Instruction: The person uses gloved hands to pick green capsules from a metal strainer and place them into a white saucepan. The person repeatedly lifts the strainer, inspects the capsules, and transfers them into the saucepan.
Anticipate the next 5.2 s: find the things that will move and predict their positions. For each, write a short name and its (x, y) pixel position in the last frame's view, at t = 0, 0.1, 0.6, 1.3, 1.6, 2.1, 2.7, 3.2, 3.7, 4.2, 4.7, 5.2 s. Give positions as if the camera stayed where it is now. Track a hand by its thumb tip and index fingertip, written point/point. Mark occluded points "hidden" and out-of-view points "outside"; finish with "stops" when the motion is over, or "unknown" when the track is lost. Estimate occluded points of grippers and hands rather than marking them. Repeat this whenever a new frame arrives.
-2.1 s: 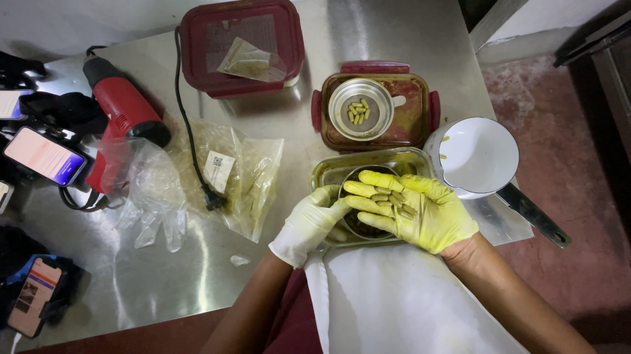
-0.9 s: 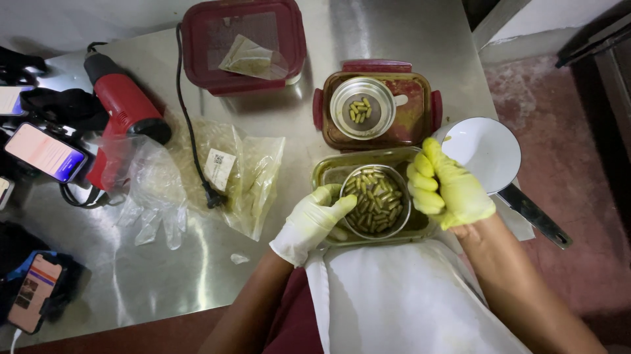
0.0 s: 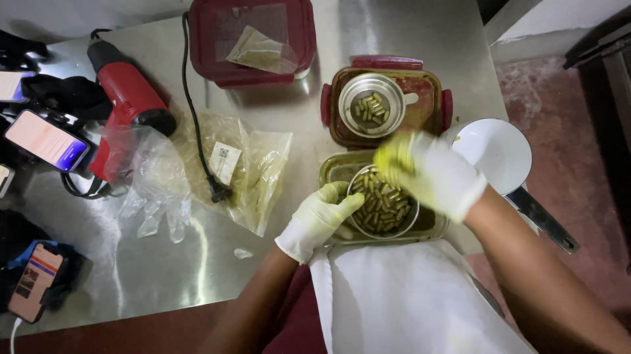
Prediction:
round metal strainer full of capsules: (383, 202) (382, 202) (383, 205) (383, 203) (382, 203) (382, 204) (380, 202) (381, 202) (381, 202) (382, 202) (342, 192) (343, 190)
small steel sieve with tab handle: (372, 105) (372, 105) (372, 105) (372, 105) (372, 105) (372, 105) (372, 105) (372, 105) (372, 105) (371, 106) (430, 156) (464, 159)
left hand: (369, 197)/(357, 188) (369, 198)/(357, 189) (373, 198)/(359, 194) (371, 197)/(360, 192) (370, 196)/(360, 192) (367, 198)/(358, 191) (364, 196)/(355, 191) (366, 195)/(356, 190) (364, 195)/(356, 188) (365, 195)/(354, 188) (320, 189)/(325, 181) (318, 187)/(322, 178)
right hand: (378, 167)/(379, 160) (379, 202)/(375, 194) (371, 206)/(369, 208) (393, 192)/(382, 175) (409, 175)/(383, 178) (410, 132)/(392, 115) (367, 106)/(368, 101) (379, 108)/(371, 108) (409, 94)/(401, 88) (396, 89)/(401, 89) (457, 151)/(467, 152) (501, 162)/(513, 180)

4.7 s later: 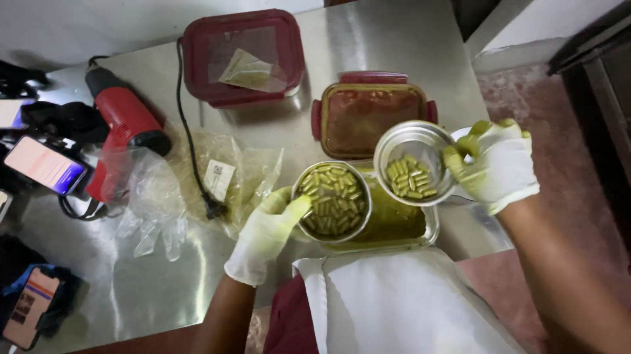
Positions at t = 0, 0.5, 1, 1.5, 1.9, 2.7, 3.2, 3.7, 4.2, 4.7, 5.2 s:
round metal strainer full of capsules: (331, 202) (332, 200) (344, 202) (350, 206) (369, 221) (365, 189) (372, 210) stops
small steel sieve with tab handle: (416, 163) (451, 165) (496, 148) (490, 110) (372, 112) (371, 121) stops
left hand: (309, 200)/(314, 192) (308, 198)/(312, 189) (322, 201)/(325, 194) (329, 205)/(331, 196) (346, 218)/(345, 206) (359, 196)/(347, 184) (359, 202)/(347, 199) (367, 205)/(361, 207) (364, 208)/(356, 207) (358, 203)/(352, 202) (353, 201)/(347, 201)
right hand: (442, 157)/(452, 158) (485, 166)/(498, 183) (532, 166)/(543, 162) (526, 120)/(541, 121) (392, 96)/(401, 89) (422, 170)/(419, 161) (352, 231)/(351, 213) (346, 249)/(368, 242) (364, 180)/(367, 213) (396, 186)/(370, 190) (393, 214)/(367, 185)

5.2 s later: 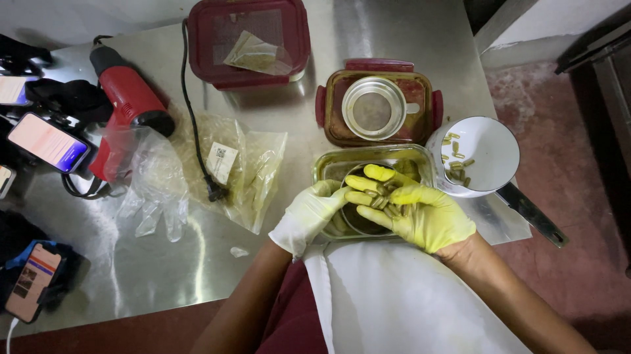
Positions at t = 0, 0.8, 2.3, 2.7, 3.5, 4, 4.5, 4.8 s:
right hand: (391, 199)/(367, 170) (427, 159)/(378, 158) (444, 157)/(383, 159) (444, 156)/(383, 160) (443, 155)/(383, 159) (439, 155)/(382, 158) (410, 199)/(382, 160) (409, 189)/(380, 158)

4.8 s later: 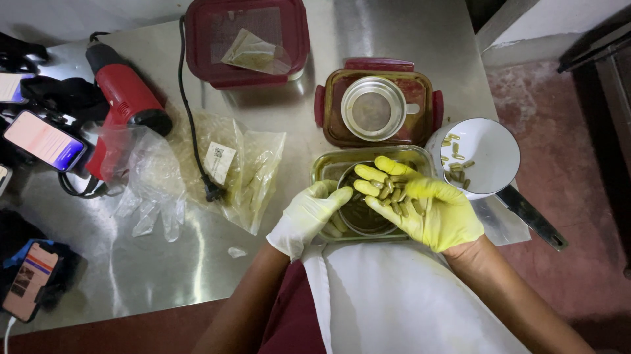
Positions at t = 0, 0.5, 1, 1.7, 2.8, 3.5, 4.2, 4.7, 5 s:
handful of green capsules: (394, 192) (384, 152) (376, 120) stops
right hand: (408, 193)/(378, 160) (381, 97)/(376, 82) (386, 101)/(366, 84) (349, 245)/(369, 226) (416, 156)/(375, 164) (415, 170)/(373, 168) (411, 177)/(373, 169) (399, 219)/(373, 171) (395, 219)/(376, 169)

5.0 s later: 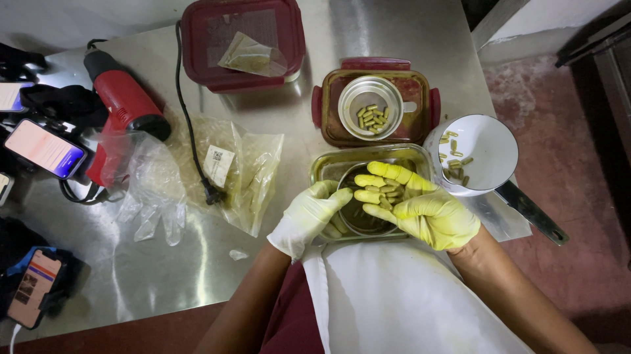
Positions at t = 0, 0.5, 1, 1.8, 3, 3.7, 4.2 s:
handful of green capsules: (391, 194) (391, 194) (391, 193) (390, 192) (389, 194) (388, 192) (386, 119)
right hand: (394, 216)/(373, 167) (387, 217)/(371, 170) (386, 215)/(372, 169) (387, 207)/(373, 171) (405, 174)/(370, 167) (404, 172)/(370, 165) (381, 119)/(374, 105)

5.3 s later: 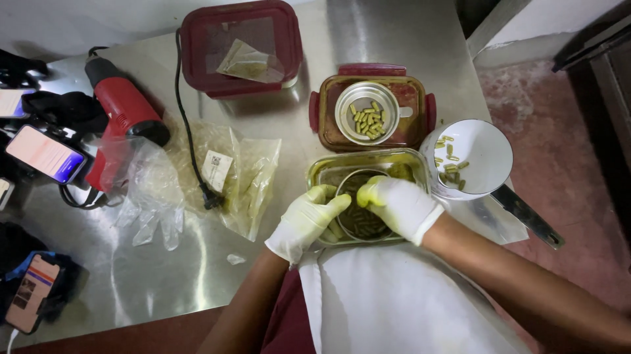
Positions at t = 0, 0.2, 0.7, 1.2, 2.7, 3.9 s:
right hand: (367, 199)/(365, 199) (367, 207)/(369, 198) (344, 211)/(344, 196) (351, 207)/(351, 198) (344, 237)/(350, 205) (362, 171)/(362, 204)

